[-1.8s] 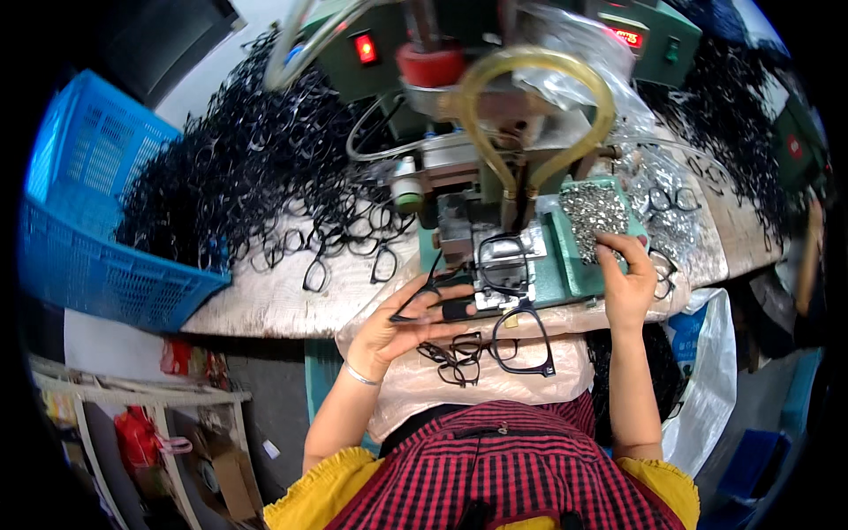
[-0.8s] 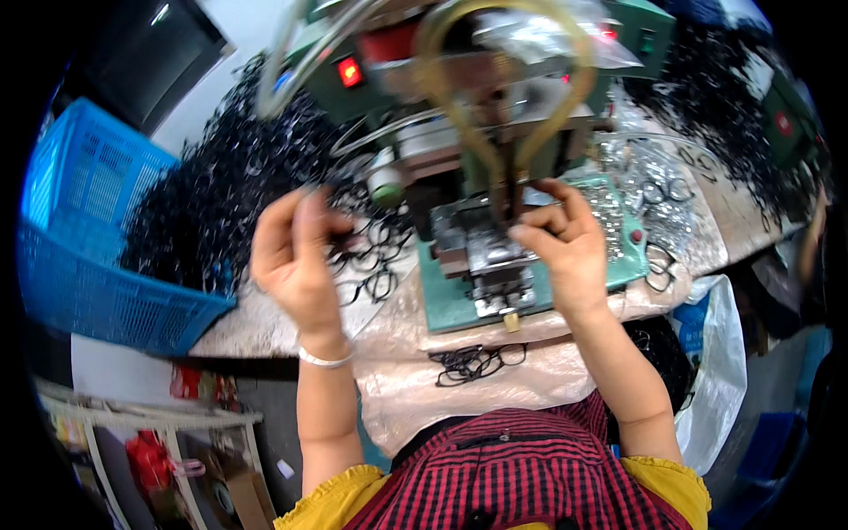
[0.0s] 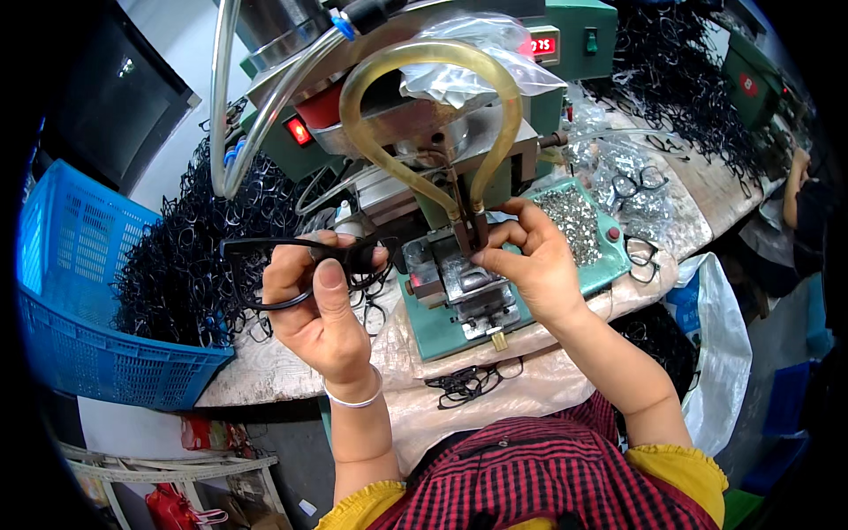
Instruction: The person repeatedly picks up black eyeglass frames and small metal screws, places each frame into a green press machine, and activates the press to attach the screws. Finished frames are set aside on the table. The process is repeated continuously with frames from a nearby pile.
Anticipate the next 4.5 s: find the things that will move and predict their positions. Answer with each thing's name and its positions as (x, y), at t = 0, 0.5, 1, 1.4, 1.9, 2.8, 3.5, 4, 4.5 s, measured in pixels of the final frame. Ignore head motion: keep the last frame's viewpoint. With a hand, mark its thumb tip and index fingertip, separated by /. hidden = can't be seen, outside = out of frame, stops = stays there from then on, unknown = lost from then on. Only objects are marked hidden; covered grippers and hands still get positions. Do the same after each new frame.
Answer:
black eyeglass frame: (307, 265) (345, 309) (498, 321) (489, 337) (492, 333) (492, 333) hidden hidden hidden
black eyeglass frame: hidden hidden hidden hidden hidden (348, 301) (492, 349) (500, 335) (501, 332)
left hand: (329, 267)/(313, 238) (395, 306)/(394, 298) (482, 342)/(483, 333) (456, 343)/(461, 327) (365, 298)/(357, 293) (330, 292)/(330, 285) (484, 350)/(488, 343) (495, 345)/(499, 334) (311, 326)/(300, 311)
right hand: (479, 254)/(488, 207) (500, 267)/(494, 215) (572, 230)/(574, 224) (531, 228)/(527, 223) (548, 226)/(544, 218) (500, 251)/(508, 213) (584, 261)/(592, 242) (546, 237)/(547, 226) (574, 228)/(573, 222)

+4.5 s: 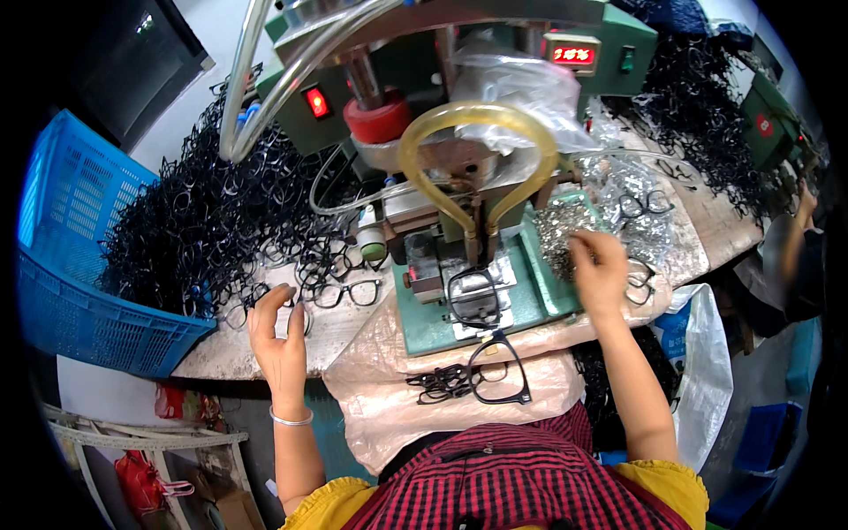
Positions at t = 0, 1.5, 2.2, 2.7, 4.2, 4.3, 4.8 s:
black eyeglass frame: hidden (363, 301) (494, 336) (482, 337) (488, 331) (488, 331) hidden
black eyeglass frame: hidden hidden hidden hidden (322, 279) (290, 276) (289, 312)
left hand: (299, 307)/(289, 291) (356, 314)/(356, 289) (475, 355)/(478, 344) (468, 353)/(474, 333) (312, 279)/(314, 273) (307, 282)/(311, 265) (291, 325)/(292, 311)
right hand: (577, 241)/(576, 235) (485, 267)/(506, 221) (577, 253)/(582, 244) (566, 212)/(561, 206) (496, 257)/(512, 231) (486, 256)/(502, 226) (641, 182)/(643, 173)

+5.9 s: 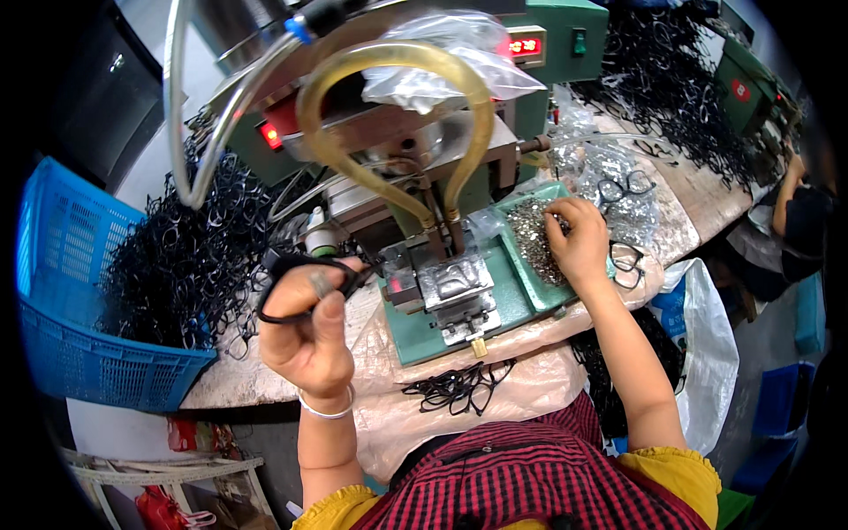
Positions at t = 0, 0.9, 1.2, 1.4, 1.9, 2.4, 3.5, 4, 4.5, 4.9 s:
black eyeglass frame: (313, 278) (302, 257) (296, 248) (362, 348) (474, 336) (473, 339) (473, 339) hidden hidden hidden
black eyeglass frame: hidden hidden hidden hidden hidden hidden (332, 342) (351, 334) (480, 337) (472, 339)
left hand: (338, 306)/(323, 289) (291, 273)/(288, 264) (288, 272)/(289, 252) (390, 330)/(388, 331) (463, 352)/(474, 344) (311, 355)/(310, 348) (313, 312)/(317, 316) (366, 323)/(375, 328) (467, 350)/(470, 343) (302, 333)/(290, 323)
right hand: (554, 217)/(555, 212) (459, 262)/(478, 219) (460, 265)/(480, 216) (501, 272)/(500, 228) (537, 225)/(539, 221) (580, 216)/(575, 208) (476, 256)/(488, 213) (493, 272)/(490, 236) (524, 249)/(525, 242) (584, 220)/(577, 210)

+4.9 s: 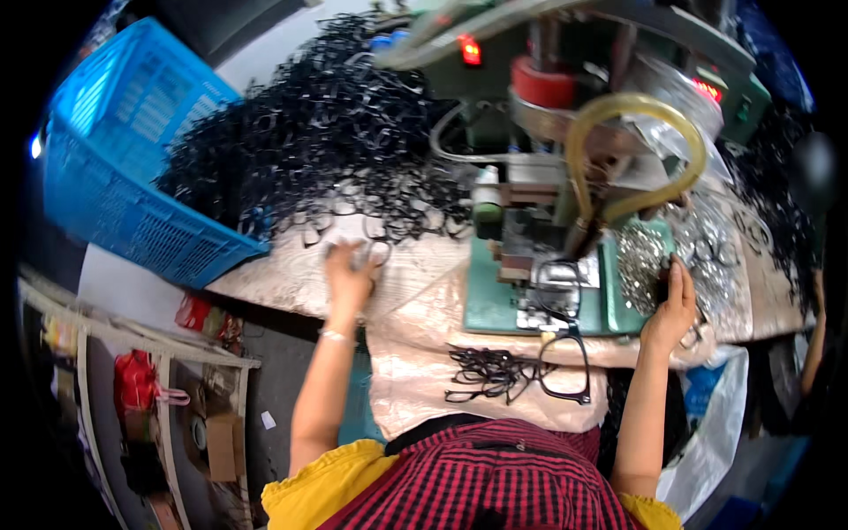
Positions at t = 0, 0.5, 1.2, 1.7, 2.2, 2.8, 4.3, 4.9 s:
black eyeglass frame: hidden hidden (427, 262) (449, 187) (457, 343) (355, 299) (444, 225) (431, 191)
left hand: (371, 259)/(362, 246) (343, 186)/(350, 192) (385, 242)/(397, 239) (458, 213)/(454, 192) (390, 325)/(401, 305) (339, 303)/(344, 279) (433, 265)/(427, 246) (437, 223)/(440, 207)
right hand: (675, 265)/(672, 253) (650, 262)/(651, 250) (587, 251)/(616, 209) (571, 260)/(609, 209) (583, 273)/(626, 219) (618, 220)/(618, 210) (614, 262)/(612, 250) (571, 267)/(592, 224)

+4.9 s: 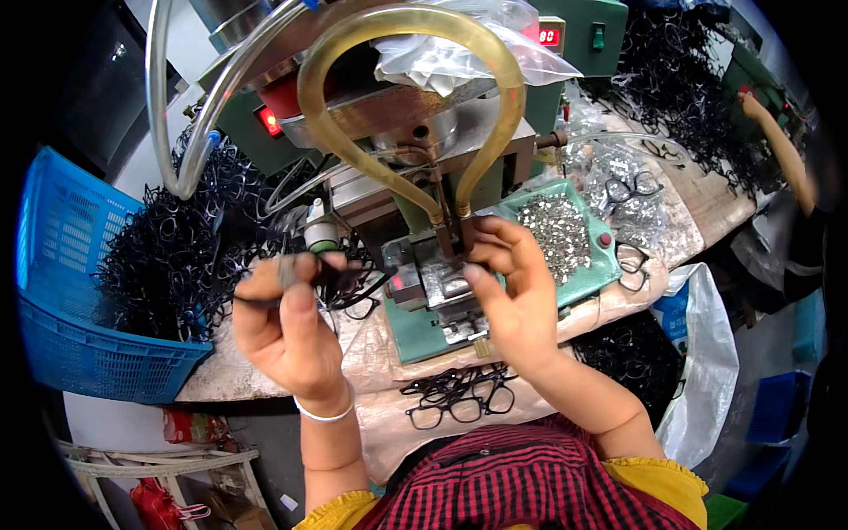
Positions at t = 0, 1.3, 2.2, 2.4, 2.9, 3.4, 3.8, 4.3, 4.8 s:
black eyeglass frame: (302, 268) hidden (495, 331) (495, 331) hidden hidden hidden hidden hidden
black eyeglass frame: hidden hidden (314, 280) (329, 304) (493, 341) (477, 333) (464, 326) stops
left hand: (305, 305)/(305, 287) (235, 298)/(231, 296) (292, 274)/(291, 259) (310, 303)/(318, 290) (487, 349)/(495, 340) (489, 340)/(504, 328) (287, 279)/(277, 282) (274, 264)/(273, 268) (299, 301)/(304, 269)
right hand: (470, 278)/(477, 229) (554, 234)/(553, 220) (510, 245)/(521, 209) (502, 249)/(514, 207) (574, 248)/(577, 222) (589, 231)/(592, 220) (536, 243)/(539, 235) (558, 258)/(561, 248) (471, 250)/(480, 215)

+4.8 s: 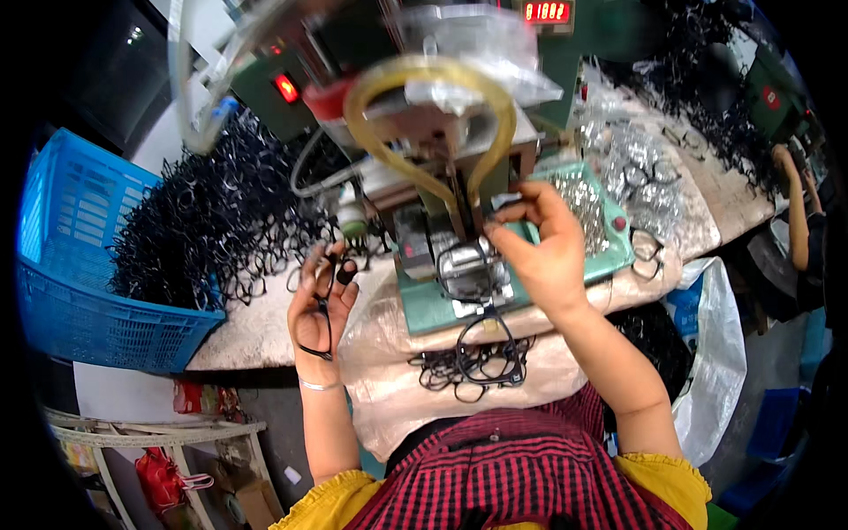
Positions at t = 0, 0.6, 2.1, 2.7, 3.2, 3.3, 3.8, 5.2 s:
black eyeglass frame: (322, 299) (413, 356) hidden hidden hidden hidden hidden hidden
black eyeglass frame: hidden hidden hidden (344, 272) (343, 230) (337, 226) (319, 223) (332, 232)
left hand: (311, 273)/(318, 240) (382, 289)/(420, 306) (338, 248)/(331, 242) (332, 258)/(334, 256) (309, 244)/(322, 207) (316, 254)/(326, 220) (335, 248)/(337, 213) (345, 254)/(342, 231)
right hand: (493, 225)/(504, 190) (535, 267)/(541, 220) (558, 213)/(556, 205) (524, 237)/(530, 213) (495, 242)/(507, 197) (498, 249)/(509, 199) (583, 218)/(588, 210) (499, 238)/(517, 186)

